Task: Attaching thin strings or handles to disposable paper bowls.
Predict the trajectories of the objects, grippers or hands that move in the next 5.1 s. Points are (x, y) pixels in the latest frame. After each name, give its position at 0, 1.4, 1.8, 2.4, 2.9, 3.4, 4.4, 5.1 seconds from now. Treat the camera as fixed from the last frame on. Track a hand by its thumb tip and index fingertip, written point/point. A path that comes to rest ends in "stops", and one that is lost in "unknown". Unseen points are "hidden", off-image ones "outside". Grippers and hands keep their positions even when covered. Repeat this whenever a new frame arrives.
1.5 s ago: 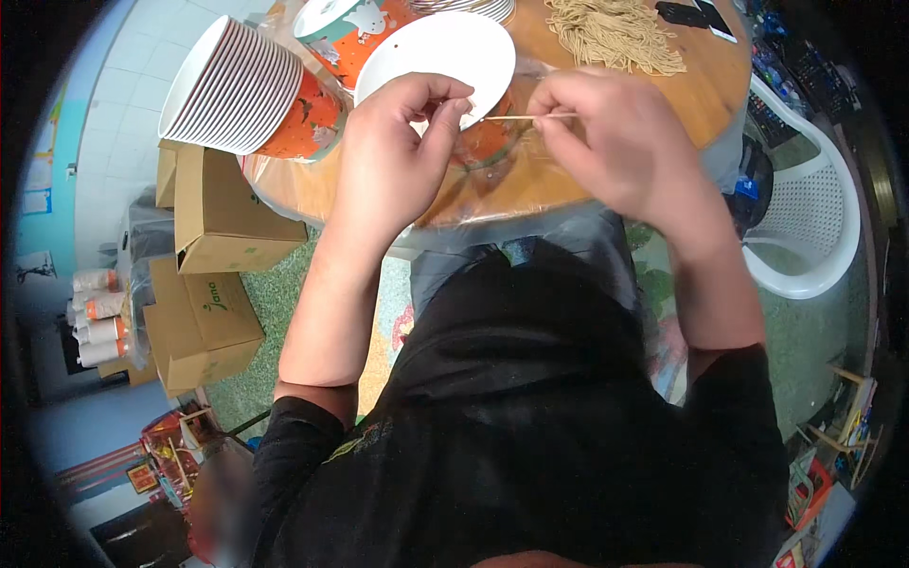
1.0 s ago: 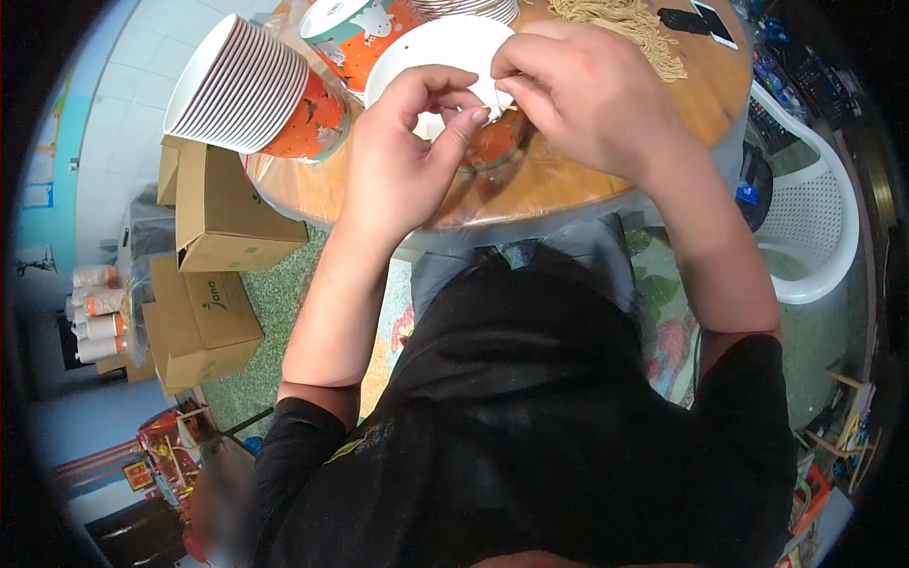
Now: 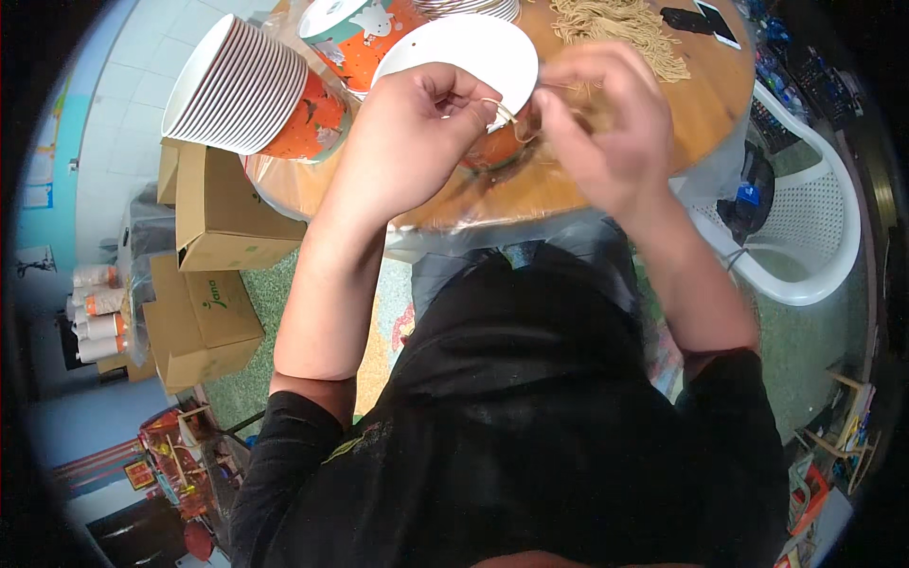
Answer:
orange printed paper bowl: (460, 78) (466, 79) (476, 78) stops
thin tan string: (511, 121) (502, 103) (505, 114) (499, 100) (506, 101) (507, 99) (506, 123) (501, 119)
left hand: (488, 106)/(485, 107) (487, 110)/(484, 107) (492, 114)/(490, 108) (494, 104)/(492, 103) (501, 107)/(495, 90) (504, 124)/(496, 117) (498, 137)/(494, 130) (491, 147)/(485, 135)
right hand: (536, 94)/(541, 82) (526, 98)/(531, 98) (525, 79)/(547, 69) (508, 126)/(507, 108) (515, 109)/(507, 120) (517, 99)/(511, 120) (521, 109)/(526, 110) (510, 82)/(519, 79)

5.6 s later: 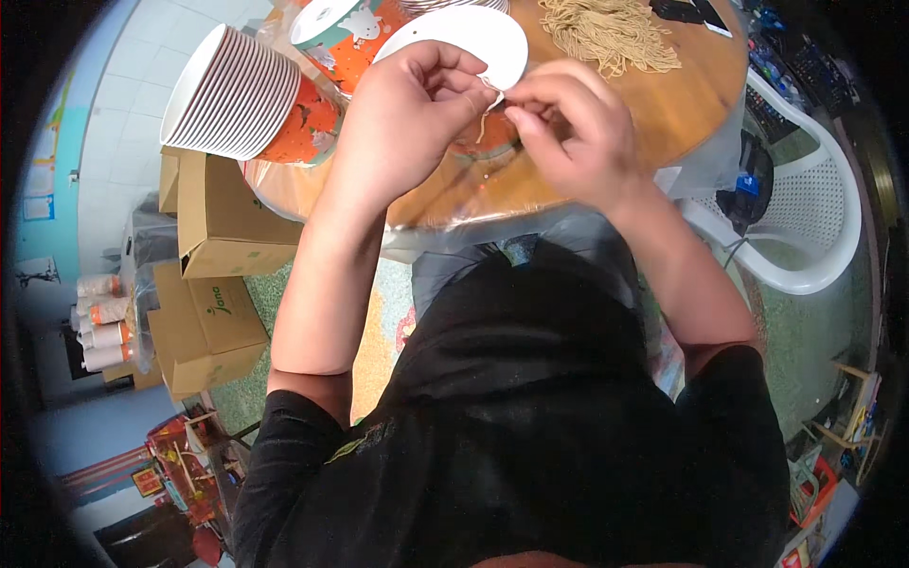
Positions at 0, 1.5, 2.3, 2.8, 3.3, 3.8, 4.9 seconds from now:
thin tan string: (491, 105) (484, 94) (486, 89) (483, 78) (477, 87) (491, 87) (494, 93)
left hand: (490, 92)/(485, 77) (476, 90)/(484, 77) (479, 90)/(481, 91) (474, 78)/(479, 79) (472, 81)/(474, 72) (468, 70)/(470, 67) (461, 70)/(467, 46)
right hand: (514, 110)/(511, 96) (494, 95)/(498, 97) (488, 101)/(497, 95) (483, 83)/(484, 71) (493, 86)/(481, 85) (497, 91)/(497, 69) (517, 108)/(524, 96)

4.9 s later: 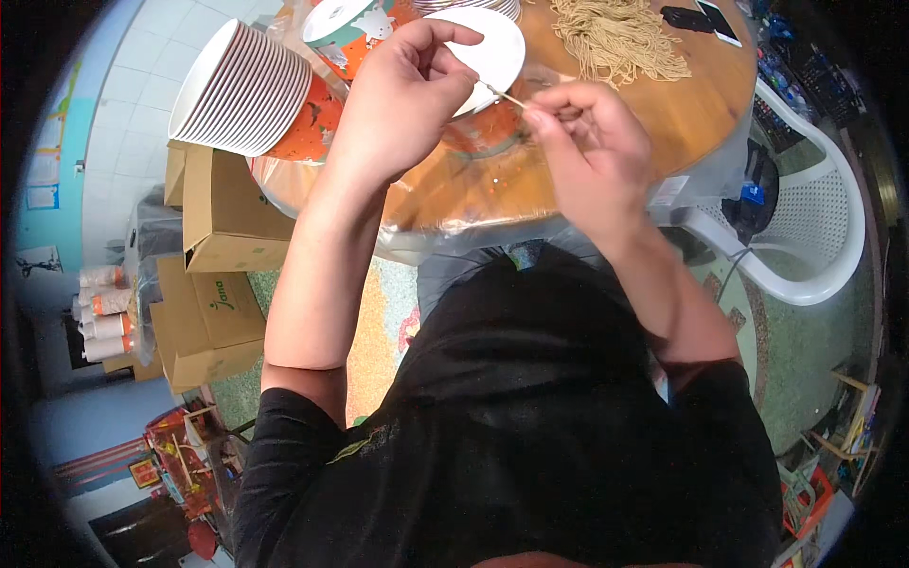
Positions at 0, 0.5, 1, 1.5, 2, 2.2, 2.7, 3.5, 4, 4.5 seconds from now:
orange printed paper bowl: (460, 71) (470, 69) (466, 72) (454, 101) (422, 110) (423, 115) (424, 97) stops
thin tan string: (507, 97) (522, 124) (503, 154) (543, 124) (526, 112) (525, 66) (511, 88) (496, 109) stops
left hand: (474, 73)/(480, 49) (476, 98)/(485, 75) (500, 134)/(488, 128) (424, 168)/(411, 165) (468, 193)/(442, 157) (407, 182)/(405, 167) (492, 204)/(456, 154) (480, 196)/(482, 173) (476, 190)/(477, 177) (448, 124)/(457, 117)
right hand: (529, 113)/(537, 101) (544, 140)/(566, 132) (522, 181)/(540, 164) (608, 112)/(610, 96) (592, 94)/(581, 97) (618, 70)/(590, 69) (564, 100)/(533, 114) (516, 184)/(528, 124) (494, 195)/(501, 182) (484, 146)/(487, 149)

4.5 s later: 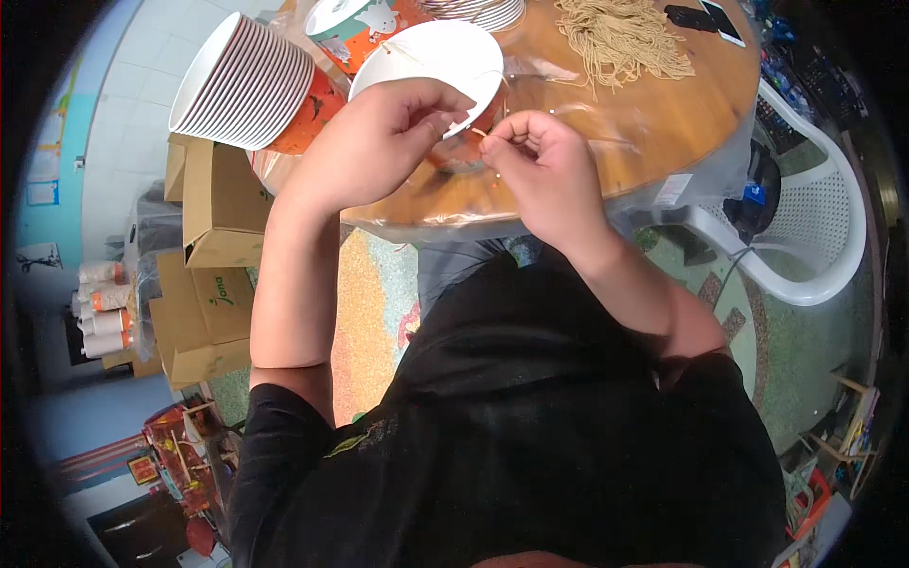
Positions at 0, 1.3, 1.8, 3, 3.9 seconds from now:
orange printed paper bowl: (432, 85) (429, 86) (426, 84) (422, 92) (452, 76)
thin tan string: (501, 102) (484, 92) (496, 84) (479, 106) (501, 99)
left hand: (451, 118)/(461, 111) (457, 115)/(465, 112) (459, 114)/(459, 118) (465, 109)/(463, 112) (490, 116)/(497, 94)
right hand: (487, 140)/(490, 143) (478, 124)/(481, 133) (479, 123)/(484, 124) (494, 101)/(486, 94) (507, 96)/(522, 87)

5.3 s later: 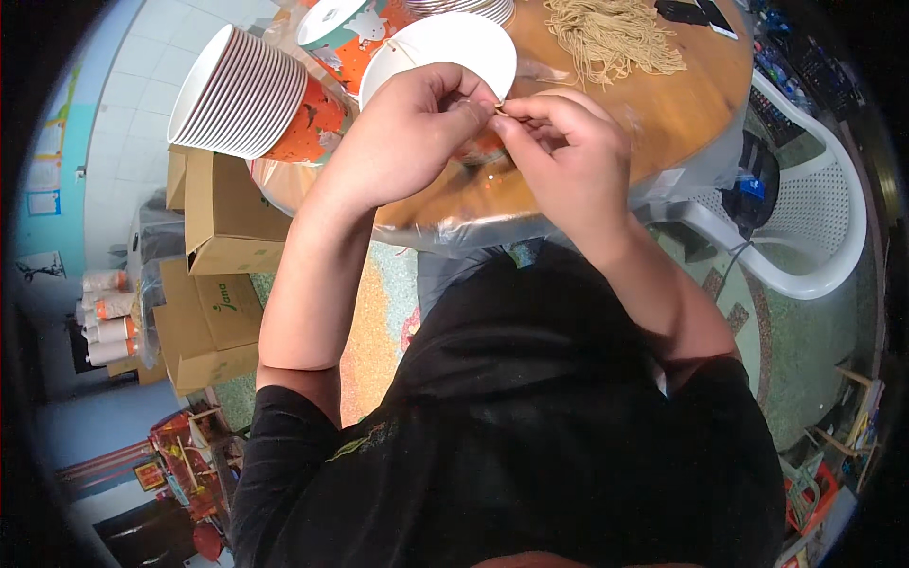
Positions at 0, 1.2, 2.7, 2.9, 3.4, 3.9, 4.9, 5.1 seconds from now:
orange printed paper bowl: (443, 78) (464, 82) (462, 86) (460, 85) (456, 84) (454, 84) (448, 86) (446, 86)
thin tan string: (498, 108) (473, 113) (471, 103) (476, 110) (476, 116) (474, 109) stops
left hand: (488, 105)/(492, 108) (476, 86)/(466, 65) (453, 79)/(467, 48) (468, 97)/(478, 73) (466, 118)/(464, 72) (473, 119)/(469, 85) (452, 99)/(459, 80) (455, 103)/(458, 80)
right hand: (502, 123)/(514, 111) (495, 148)/(490, 132) (490, 121)/(494, 102) (490, 116)/(492, 97) (487, 119)/(490, 97) (480, 108)/(494, 87) (494, 112)/(507, 104) (489, 114)/(504, 106)

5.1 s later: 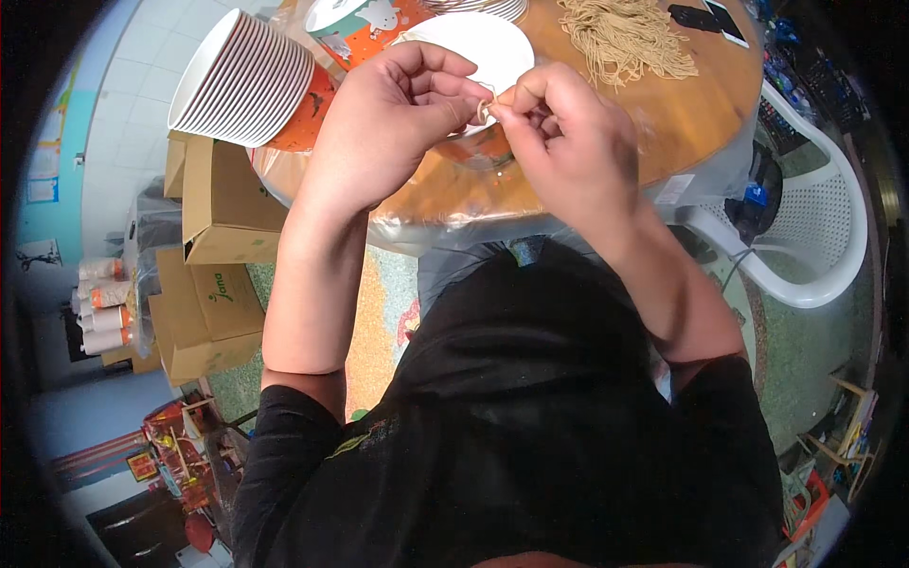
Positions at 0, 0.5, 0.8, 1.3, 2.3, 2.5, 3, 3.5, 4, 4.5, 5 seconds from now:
orange printed paper bowl: (462, 80) (462, 80) (457, 80) (457, 81) (470, 82) (475, 84) (456, 98) (437, 106) outside (342, 35) (333, 37)
thin tan string: (486, 102) (486, 103) (488, 97) (511, 83) (542, 131) (545, 120) (499, 109) hidden hidden hidden hidden
left hand: (470, 98)/(474, 75) (477, 106)/(478, 81) (477, 99)/(480, 81) (462, 100)/(466, 85) (503, 156)/(503, 137) (499, 156)/(486, 146) (429, 134)/(425, 132) (315, 112)/(330, 108) (351, 101)/(357, 92) (411, 134)/(399, 122) (385, 133)/(330, 129)
right hand: (505, 111)/(521, 103) (500, 114)/(519, 106) (499, 105)/(519, 101) (528, 87)/(562, 73) (564, 125)/(562, 109) (566, 127)/(570, 104) (540, 148)/(573, 108) (462, 237)/(552, 98) (323, 5)/outside (318, 24)/outside (215, 76)/(223, 65)

